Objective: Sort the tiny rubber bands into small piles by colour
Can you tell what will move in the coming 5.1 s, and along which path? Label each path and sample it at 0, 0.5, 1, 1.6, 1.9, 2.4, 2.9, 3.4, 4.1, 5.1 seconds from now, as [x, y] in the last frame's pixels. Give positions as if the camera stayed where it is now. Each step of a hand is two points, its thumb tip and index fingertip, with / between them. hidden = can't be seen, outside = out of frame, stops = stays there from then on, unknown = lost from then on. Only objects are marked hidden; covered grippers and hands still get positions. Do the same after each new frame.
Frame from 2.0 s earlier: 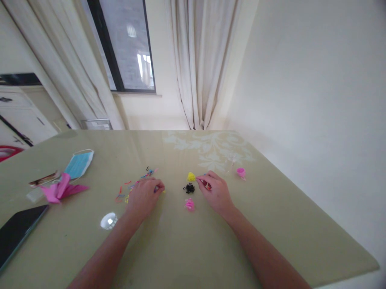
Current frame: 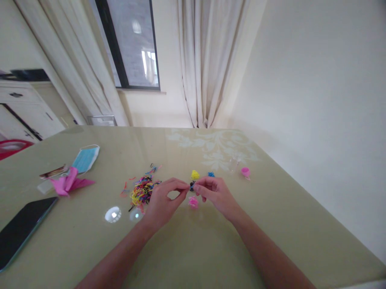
blue rubber band: [192, 185] [213, 172] hidden hidden hidden hidden hidden hidden hidden hidden
yellow rubber band: hidden hidden hidden [172, 174] [175, 175] [190, 186] [197, 176] hidden hidden hidden
blue rubber band: hidden hidden hidden hidden hidden hidden hidden hidden [168, 181] [169, 190]
left hand: [187, 189]/[191, 191] [168, 186]/[172, 182] [173, 178]/[173, 180] [168, 173]/[166, 170] [172, 175]/[170, 174] [189, 186]/[188, 185] [172, 175]/[174, 173] [160, 182]/[161, 186] [167, 174]/[167, 175] [209, 185]/[208, 185]
right hand: [192, 187]/[193, 190] [214, 172]/[213, 175] [215, 175]/[214, 177] [215, 174]/[212, 172] [210, 175]/[205, 174] [192, 187]/[192, 188] [200, 176]/[197, 178] [200, 175]/[197, 176] [206, 173]/[203, 174] [217, 164]/[214, 166]

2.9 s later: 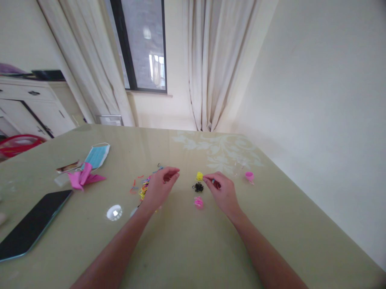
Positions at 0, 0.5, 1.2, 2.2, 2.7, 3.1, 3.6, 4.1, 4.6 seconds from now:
blue rubber band: hidden hidden [174, 181] [175, 190] [175, 190] [174, 190] [187, 183] [195, 191] [209, 181]
left hand: [178, 175]/[179, 173] [166, 182]/[166, 186] [174, 174]/[173, 175] [213, 187]/[213, 187] [212, 187]/[214, 186] [174, 189]/[174, 186] [186, 182]/[185, 179] [193, 190]/[192, 192] [167, 185]/[166, 183]
right hand: [205, 178]/[202, 180] [204, 177]/[201, 178] [211, 176]/[207, 176] [222, 168]/[219, 169] [222, 167]/[218, 169] [217, 170]/[214, 171] [202, 183]/[199, 183] [197, 196]/[194, 194] [213, 181]/[206, 186]

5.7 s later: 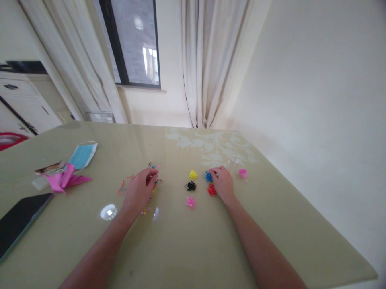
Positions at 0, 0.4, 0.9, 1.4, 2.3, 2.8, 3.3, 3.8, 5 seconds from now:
pink rubber band: hidden hidden [178, 187] [195, 185] [192, 199] hidden hidden hidden hidden
black rubber band: hidden hidden hidden hidden hidden [176, 181] [185, 189] [184, 190] [194, 183]
pink rubber band: hidden hidden hidden hidden hidden hidden [183, 188] [181, 187] [175, 184]
left hand: [156, 174]/[158, 175] [160, 174]/[158, 174] [178, 187]/[176, 186] [164, 180]/[166, 178] [158, 176]/[160, 177] [174, 181]/[174, 180] [181, 191]/[184, 188] [180, 187]/[178, 186] [176, 180]/[176, 182]
right hand: [211, 170]/[207, 172] [212, 169]/[208, 170] [184, 190]/[183, 185] [197, 184]/[195, 187] [192, 199]/[192, 199] [188, 192]/[188, 191] [188, 189]/[185, 192] [188, 191]/[185, 195] [195, 181]/[193, 184]

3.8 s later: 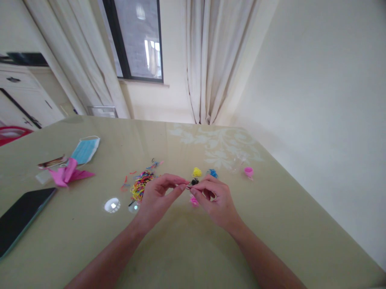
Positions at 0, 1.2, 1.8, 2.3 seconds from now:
black rubber band: [189, 188] [197, 180] hidden hidden
pink rubber band: [186, 185] [179, 181] [189, 185] [196, 183]
left hand: [185, 185]/[183, 183] [180, 177]/[180, 179] [188, 187]/[188, 187] [185, 186]/[185, 181]
right hand: [193, 189]/[190, 193] [199, 179]/[196, 181] [191, 187]/[189, 189] [197, 180]/[197, 187]

